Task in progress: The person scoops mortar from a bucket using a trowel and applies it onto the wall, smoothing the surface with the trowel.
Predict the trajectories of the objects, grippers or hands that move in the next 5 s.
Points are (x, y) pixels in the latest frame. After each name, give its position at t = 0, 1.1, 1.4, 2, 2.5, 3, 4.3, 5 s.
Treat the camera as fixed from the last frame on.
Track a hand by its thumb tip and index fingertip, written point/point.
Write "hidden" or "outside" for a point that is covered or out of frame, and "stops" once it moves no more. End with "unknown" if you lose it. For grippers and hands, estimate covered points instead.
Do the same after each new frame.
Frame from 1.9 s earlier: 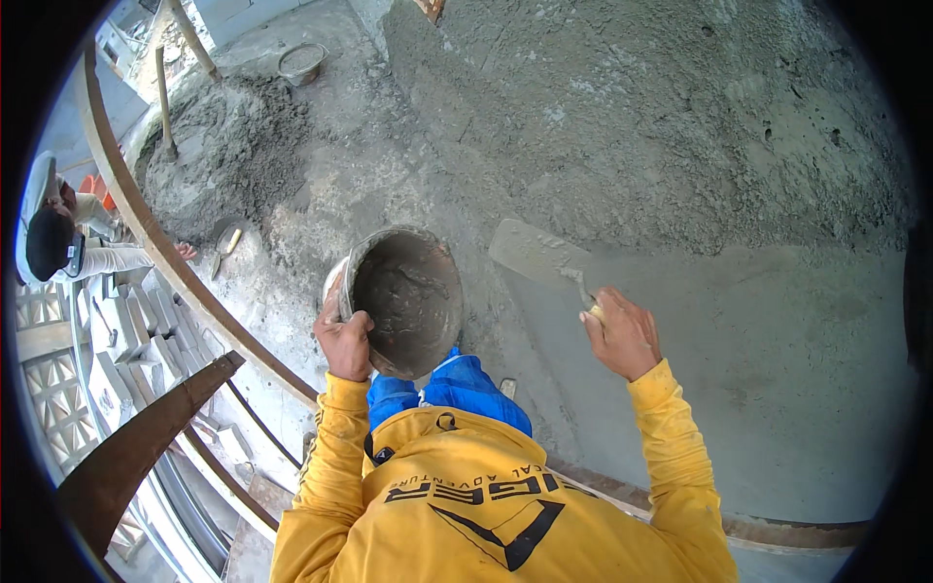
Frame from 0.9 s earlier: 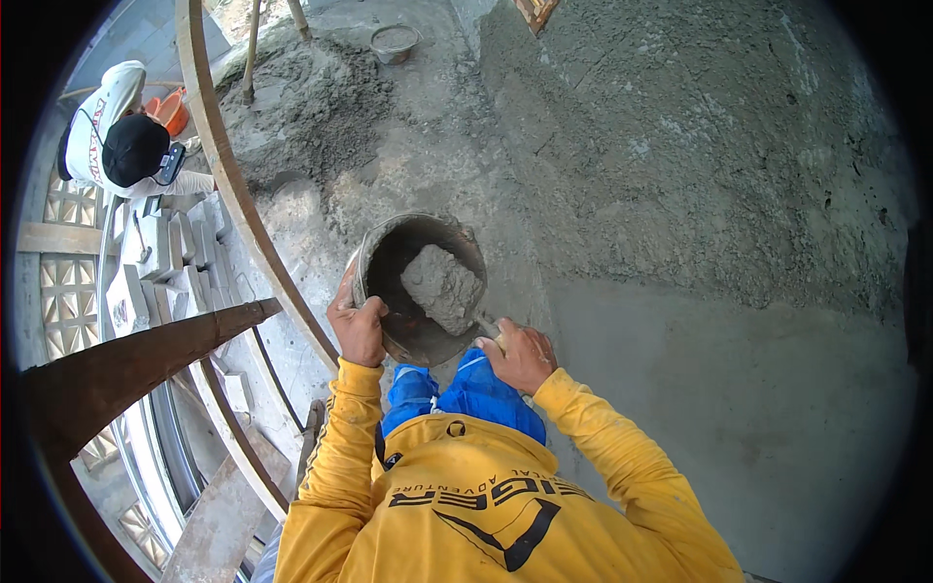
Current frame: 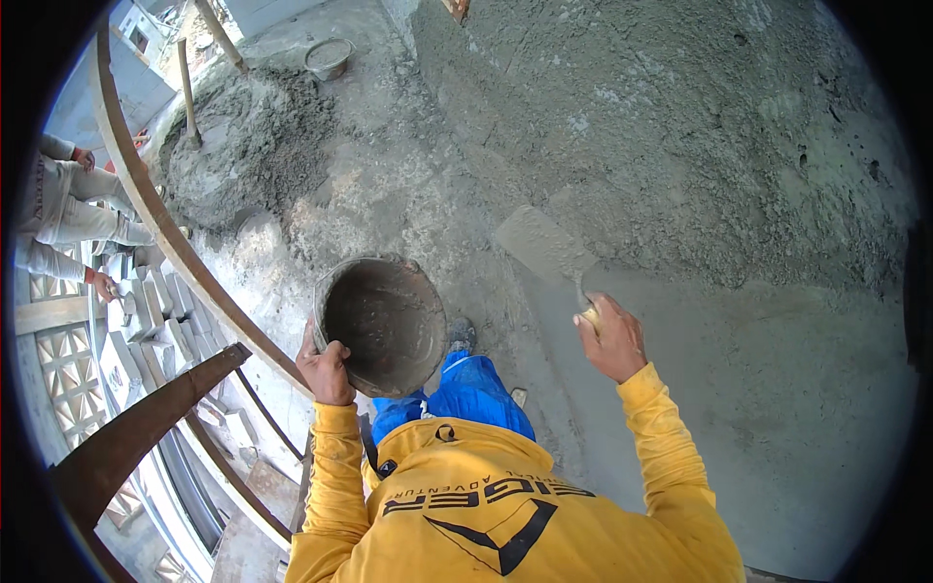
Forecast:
mortar-stained orange bucket: (379, 326) (368, 307) (353, 300) (309, 360) (381, 298) (388, 313) (317, 338) (430, 305)
wooden-handled steel trowel: (554, 255) (393, 307) (395, 293) (642, 224) (518, 276) (428, 307) (504, 309) (488, 280)
left hand: (337, 348)/(322, 310) (337, 331)/(336, 273) (308, 325)/(293, 279) (277, 387)/(263, 363) (336, 318)/(325, 274) (376, 329)/(375, 277) (280, 363)/(263, 327) (392, 317)/(393, 262)
right hand: (587, 317)/(589, 301) (415, 352)/(428, 340) (426, 342)/(444, 328) (640, 263)/(635, 277) (550, 341)/(552, 315) (469, 347)/(465, 311) (558, 329)/(557, 346) (521, 342)/(522, 314)

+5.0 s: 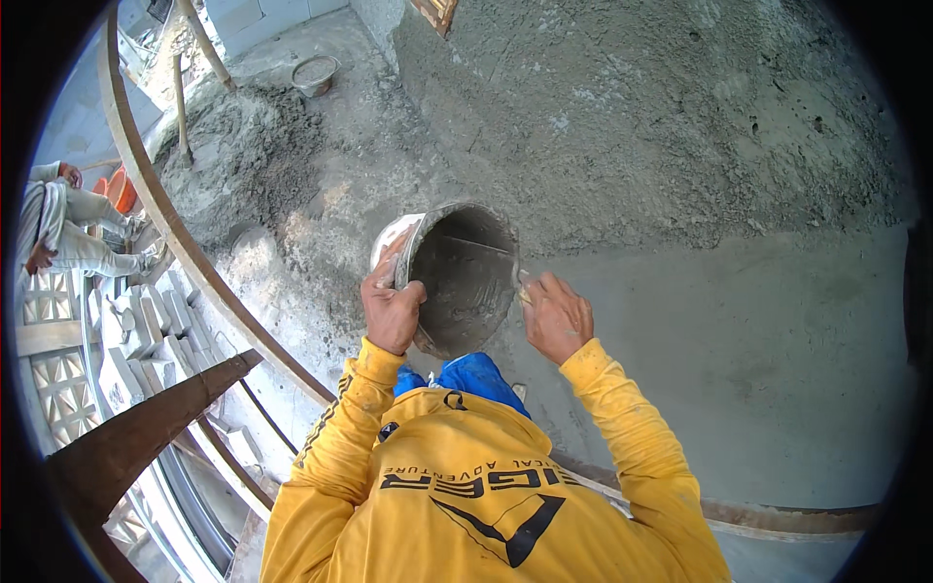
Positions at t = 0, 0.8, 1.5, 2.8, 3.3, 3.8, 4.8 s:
mortar-stained orange bucket: (449, 277) (449, 281) (336, 296) (455, 272) (467, 263) (478, 296) (330, 343)
wooden-handled steel trowel: (496, 257) (447, 317) (426, 323) (455, 281) (505, 226) (461, 318) (716, 182)
left hand: (415, 290)/(413, 241) (438, 326)/(448, 265) (311, 326)/(292, 296) (402, 285)/(406, 226) (406, 278)/(419, 216) (457, 345)/(471, 284) (300, 372)/(285, 349)
right hand: (529, 310)/(528, 285) (455, 342)/(460, 339) (502, 358)/(511, 343) (497, 333)/(497, 308) (519, 298)/(526, 276) (475, 355)/(474, 358) (718, 227)/(710, 233)

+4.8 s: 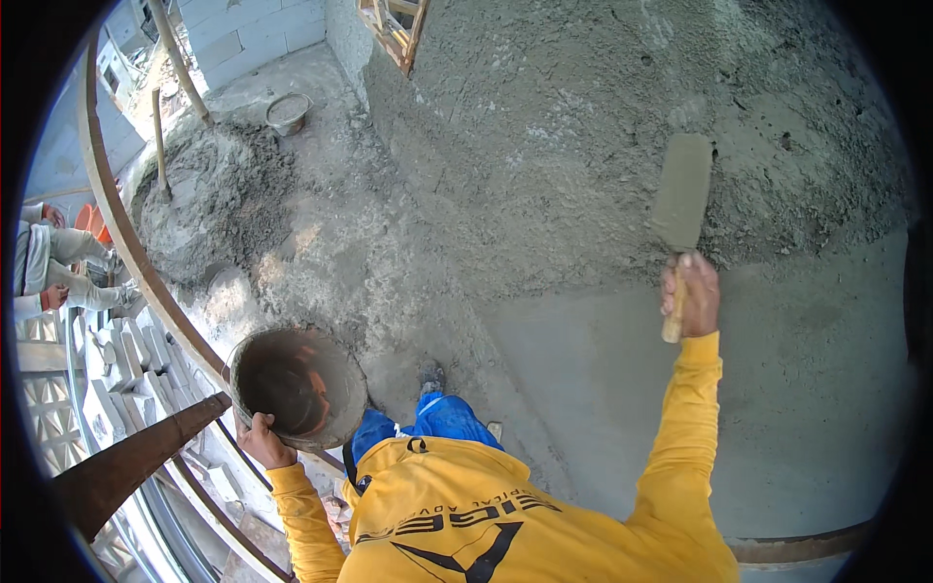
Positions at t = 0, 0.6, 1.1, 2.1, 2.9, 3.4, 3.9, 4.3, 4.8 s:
mortar-stained orange bucket: (297, 386) (297, 320) (261, 278) (218, 303) (234, 316) (244, 324) stops
wooden-handled steel trowel: (681, 216) (501, 423) (492, 361) (421, 174) (339, 329) (307, 258) (334, 284) hidden hidden
left hand: (264, 417)/(250, 394) (241, 344)/(234, 323) (223, 296)/(219, 296) (198, 295)/(217, 299) (329, 99)/(332, 104) (344, 117)/(337, 124) (349, 116)/(353, 119) (489, 135)/(494, 140) (569, 115)/(576, 121)
right hand: (683, 265)/(675, 272) (497, 450)/(496, 452) (502, 386)/(502, 385) (419, 188)/(433, 193) (312, 327)/(304, 343) (280, 248)/(275, 264) (312, 275)/(304, 289) (413, 319)/(407, 331) (486, 327)/(482, 335)

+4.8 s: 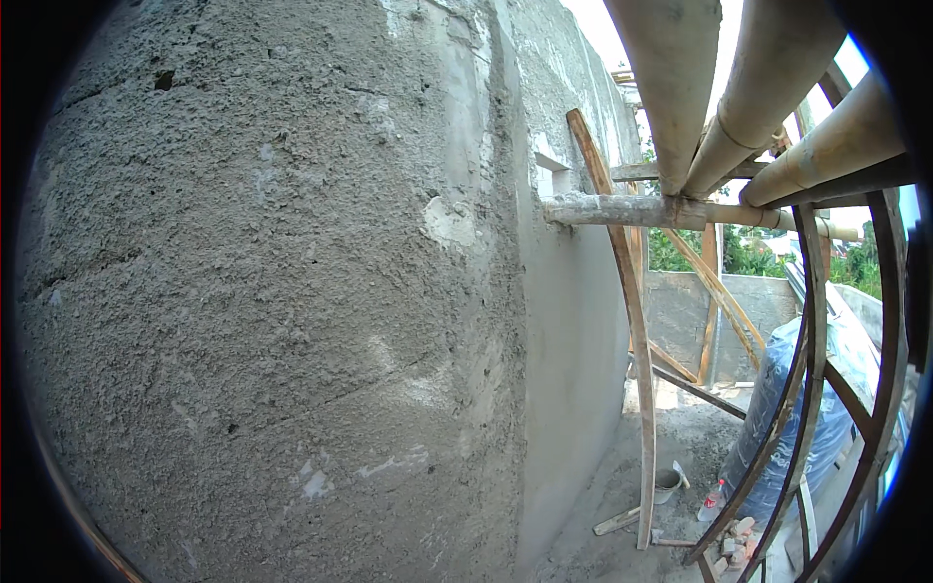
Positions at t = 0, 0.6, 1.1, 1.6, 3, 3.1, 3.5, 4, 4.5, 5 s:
right hand: (566, 558)/(570, 560) outside outside outside unknown

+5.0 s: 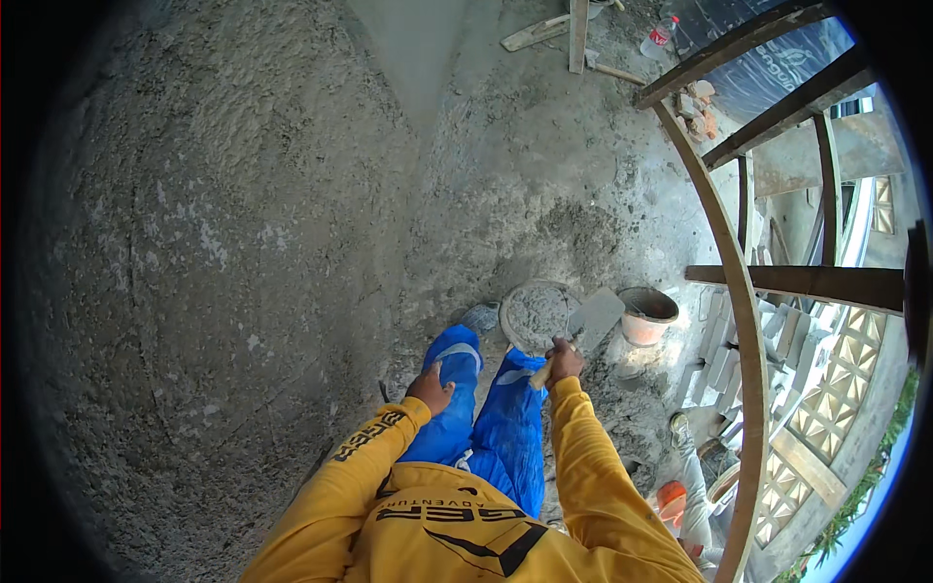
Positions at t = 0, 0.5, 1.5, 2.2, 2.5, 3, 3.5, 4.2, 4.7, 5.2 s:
wooden-handled steel trowel: (588, 329) (541, 243) (510, 288) (519, 268) (525, 267) (746, 145) (188, 253) (547, 254) (519, 271) (536, 259)
gray mortar bucket with wire handle: (541, 316) (505, 261) stops
left hand: (450, 385)/(434, 361) (466, 401)/(439, 382) (440, 382)/(423, 362) (448, 387)/(429, 369) (451, 383)/(426, 365) (387, 424)/(361, 414) (405, 475)/(413, 469) (436, 532)/(445, 534) (421, 540)/(428, 535) (411, 482)/(409, 475)
right hand: (554, 339)/(550, 347) (527, 269)/(534, 274) (506, 291)/(515, 294) (526, 301)/(533, 307) (533, 310)/(534, 308) (713, 190)/(702, 174) (284, 191)/(277, 173) (564, 281)/(568, 277) (525, 302)/(532, 298) (544, 308)/(539, 311)

